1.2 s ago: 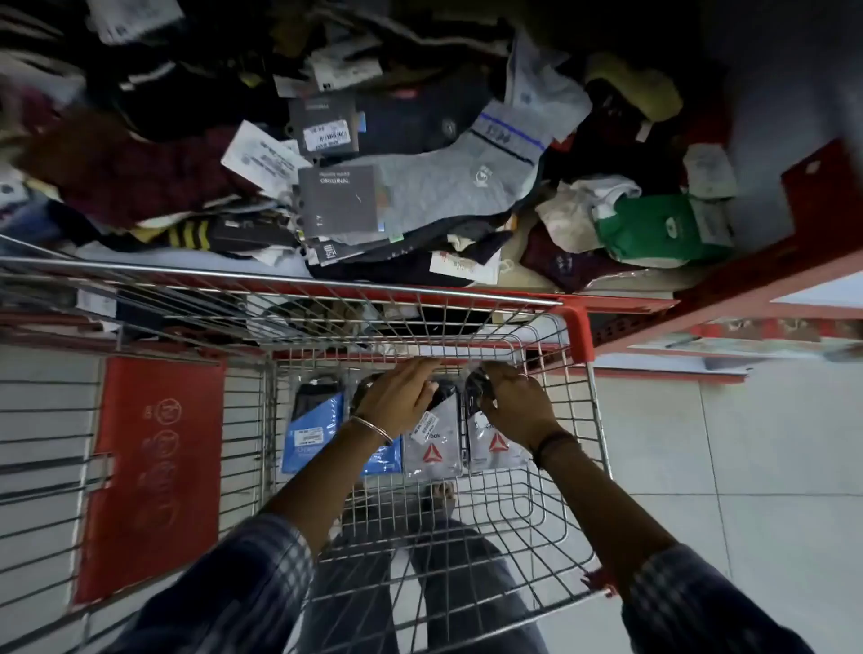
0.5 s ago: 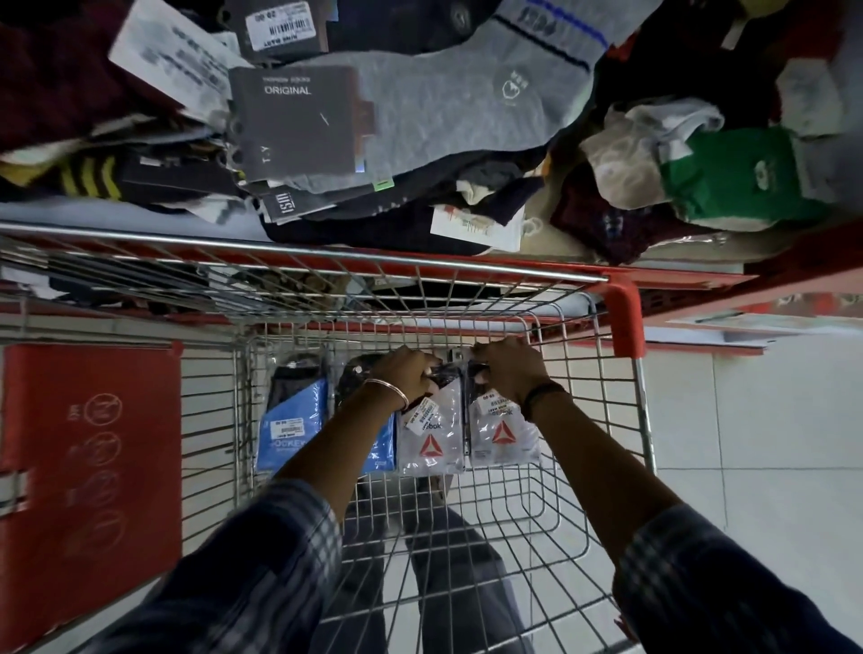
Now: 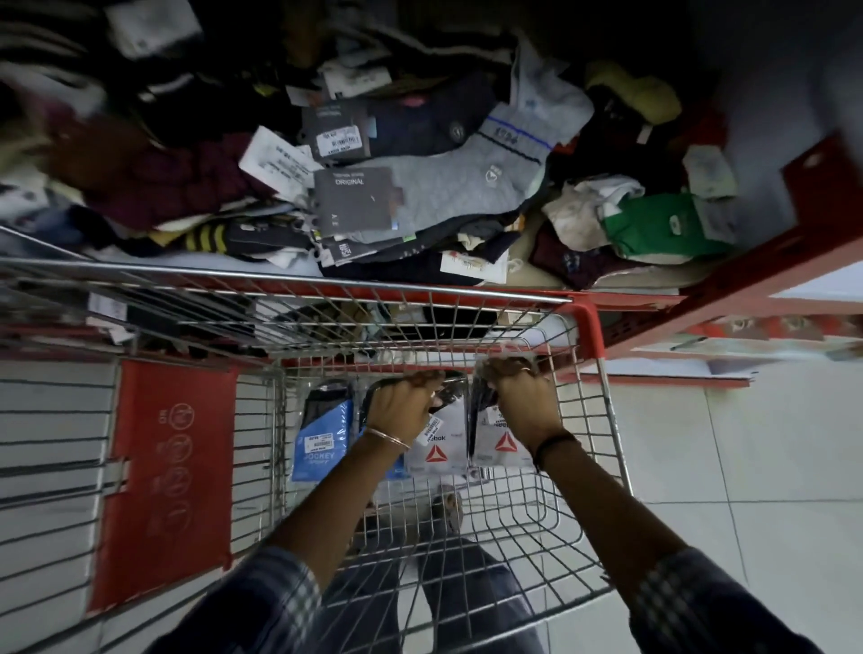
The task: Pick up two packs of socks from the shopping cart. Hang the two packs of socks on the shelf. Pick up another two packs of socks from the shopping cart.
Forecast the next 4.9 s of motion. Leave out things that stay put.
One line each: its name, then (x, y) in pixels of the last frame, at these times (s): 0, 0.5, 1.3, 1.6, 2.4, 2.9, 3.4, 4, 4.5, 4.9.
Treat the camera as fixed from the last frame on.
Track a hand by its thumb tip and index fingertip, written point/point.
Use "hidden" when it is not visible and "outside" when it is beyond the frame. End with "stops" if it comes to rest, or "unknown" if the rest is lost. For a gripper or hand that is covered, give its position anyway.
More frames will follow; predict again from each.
grey Reebok sock pack: (437, 426) (403, 377) hidden hidden outside outside outside stops
grey Reebok sock pack: (503, 418) (530, 373) hidden hidden hidden outside outside stops
left hand: (423, 398)/(441, 367) (374, 354)/(407, 304) unknown
right hand: (510, 379)/(489, 369) (579, 353)/(526, 291) unknown

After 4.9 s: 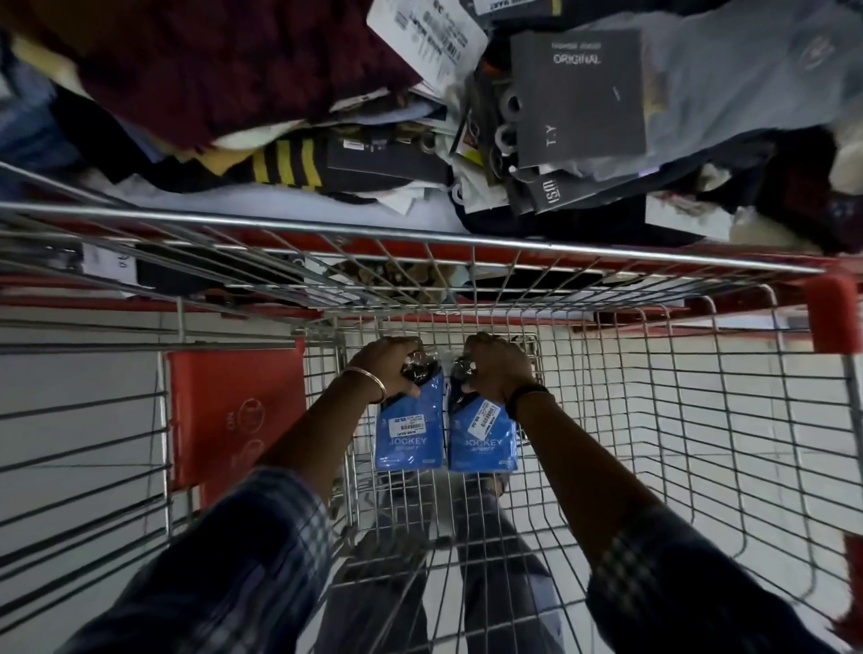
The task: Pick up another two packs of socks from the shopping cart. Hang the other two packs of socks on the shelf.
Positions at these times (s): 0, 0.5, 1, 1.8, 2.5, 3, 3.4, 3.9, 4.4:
blue Jockey sock pack: (410, 417) (417, 425) (428, 404) hidden hidden hidden hidden hidden hidden
blue Jockey sock pack: (481, 419) (507, 436) (687, 443) hidden hidden hidden hidden hidden hidden
left hand: (416, 398)/(419, 343) (416, 383)/(424, 352) (420, 338)/(427, 256) unknown
right hand: (471, 378)/(469, 349) (503, 387)/(494, 371) (689, 345)/(687, 299) unknown

